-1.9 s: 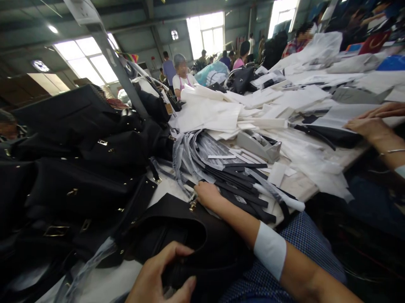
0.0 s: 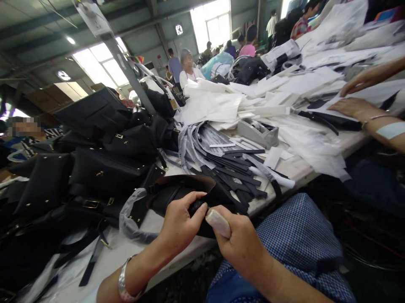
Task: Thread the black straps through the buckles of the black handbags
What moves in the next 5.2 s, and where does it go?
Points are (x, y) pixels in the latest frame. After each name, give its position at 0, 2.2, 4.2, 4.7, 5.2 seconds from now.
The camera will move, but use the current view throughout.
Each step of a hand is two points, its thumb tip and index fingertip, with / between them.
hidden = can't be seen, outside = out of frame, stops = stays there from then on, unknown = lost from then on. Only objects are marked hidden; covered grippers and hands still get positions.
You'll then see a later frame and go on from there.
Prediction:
black handbag with gold buckles: hidden hidden (203, 199) (180, 209) (174, 214)
white-handled screwdriver: (217, 222) (227, 197) hidden hidden hidden
left hand: (205, 204)/(209, 196) (192, 171)/(193, 164) (176, 200)/(178, 194) (144, 203)/(157, 193) unknown
right hand: (216, 224)/(207, 223) (237, 205)/(225, 195) unknown

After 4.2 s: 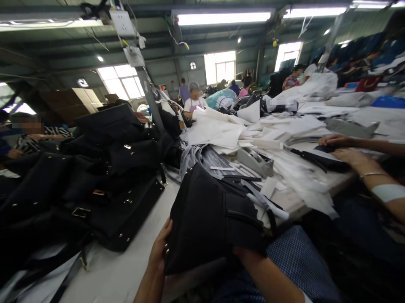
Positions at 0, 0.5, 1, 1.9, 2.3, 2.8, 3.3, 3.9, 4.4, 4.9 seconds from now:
black handbag with gold buckles: (206, 221) (184, 231) (179, 237) (170, 232) (166, 238) (174, 208) stops
black strap with clear plastic wrap: hidden hidden hidden hidden hidden hidden (223, 193) (235, 202) (249, 209) (261, 259)
left hand: (175, 219)/(177, 213) (146, 218)/(157, 209) unknown

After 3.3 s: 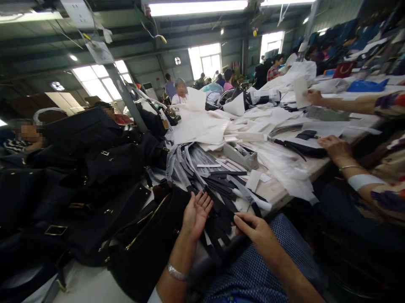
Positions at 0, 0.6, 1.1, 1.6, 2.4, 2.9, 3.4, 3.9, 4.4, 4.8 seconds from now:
black strap with clear plastic wrap: (206, 192) (218, 200) (229, 207) (239, 256) (248, 273) (243, 261) (244, 275) (248, 285) (243, 279) (246, 280)
left hand: (195, 193)/(203, 190) (208, 187)/(210, 184) (238, 216)/(240, 215) unknown
right hand: (232, 217)/(229, 221) (280, 282)/(274, 290) (274, 245)/(251, 244) (264, 212)/(253, 214) (313, 230)/(296, 229) (333, 248)/(321, 234) (328, 251)/(313, 238) (323, 256)/(303, 249) (336, 266)/(312, 257) (335, 276)/(329, 260)

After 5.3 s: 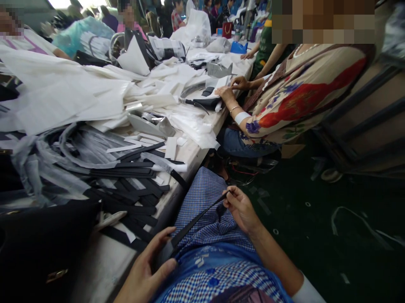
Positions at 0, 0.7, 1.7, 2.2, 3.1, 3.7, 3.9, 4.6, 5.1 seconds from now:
black handbag with gold buckles: (38, 254) (38, 254) (38, 254) (38, 254) (38, 254) (38, 254) (38, 254) outside outside
black strap with clear plastic wrap: (168, 251) (162, 266) outside outside (90, 280) outside outside outside hidden
left hand: (174, 254)/(176, 235) (166, 250)/(167, 281) (73, 293)/outside outside (86, 290)/(102, 262) (73, 297)/(96, 292) outside outside outside
right hand: (227, 194)/(228, 191) (219, 197)/(223, 200) (142, 191)/(148, 190) (97, 218)/(105, 222) (122, 220)/(124, 215) (109, 229)/(111, 224) (64, 238)/(59, 233) outside outside

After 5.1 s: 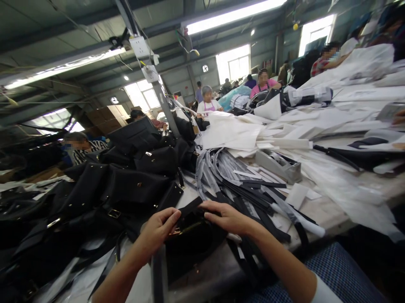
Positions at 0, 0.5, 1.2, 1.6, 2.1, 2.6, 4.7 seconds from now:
black handbag with gold buckles: (187, 240) (184, 244) (190, 263) (190, 269) (193, 269) (187, 273) (190, 271)
black strap with clear plastic wrap: (159, 265) (159, 270) (152, 291) (158, 288) (161, 284) (156, 289) outside
left hand: (184, 211)/(180, 225) (177, 210)/(175, 222) (194, 226)/(184, 236) (197, 233)/(186, 242) (202, 230)/(192, 242) (200, 240)/(192, 248) (212, 256)/(208, 239)
right hand: (203, 214)/(192, 207) (193, 216)/(191, 213) (198, 235)/(202, 228) (198, 241)/(201, 233) (200, 238)/(201, 232) (197, 247)/(202, 235) (209, 245)/(213, 244)

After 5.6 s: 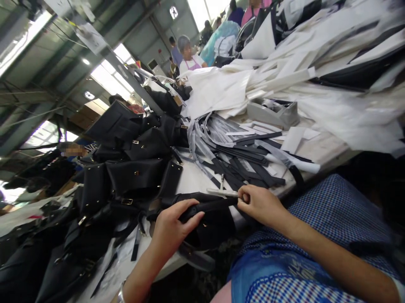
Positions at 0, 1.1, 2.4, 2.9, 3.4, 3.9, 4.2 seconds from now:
black handbag with gold buckles: (199, 223) (197, 226) (190, 233) (189, 232) (191, 232) (194, 228) (190, 231)
black strap with clear plastic wrap: (196, 257) (201, 263) (210, 272) (208, 267) (210, 266) (211, 263) (209, 269)
white-handled screwdriver: (223, 193) (225, 193) (212, 213) (213, 212) (213, 208) (234, 208) (225, 224)
left hand: (200, 213)/(198, 204) (197, 213)/(189, 209) (197, 228)/(197, 215) (196, 226)/(194, 220) (197, 224)/(194, 220) stops
right hand: (242, 200)/(241, 201) (217, 197)/(213, 199) (202, 224)/(204, 215) (203, 222)/(206, 223) (202, 219)/(205, 220) (214, 211)/(215, 219) (206, 230)/(210, 242)

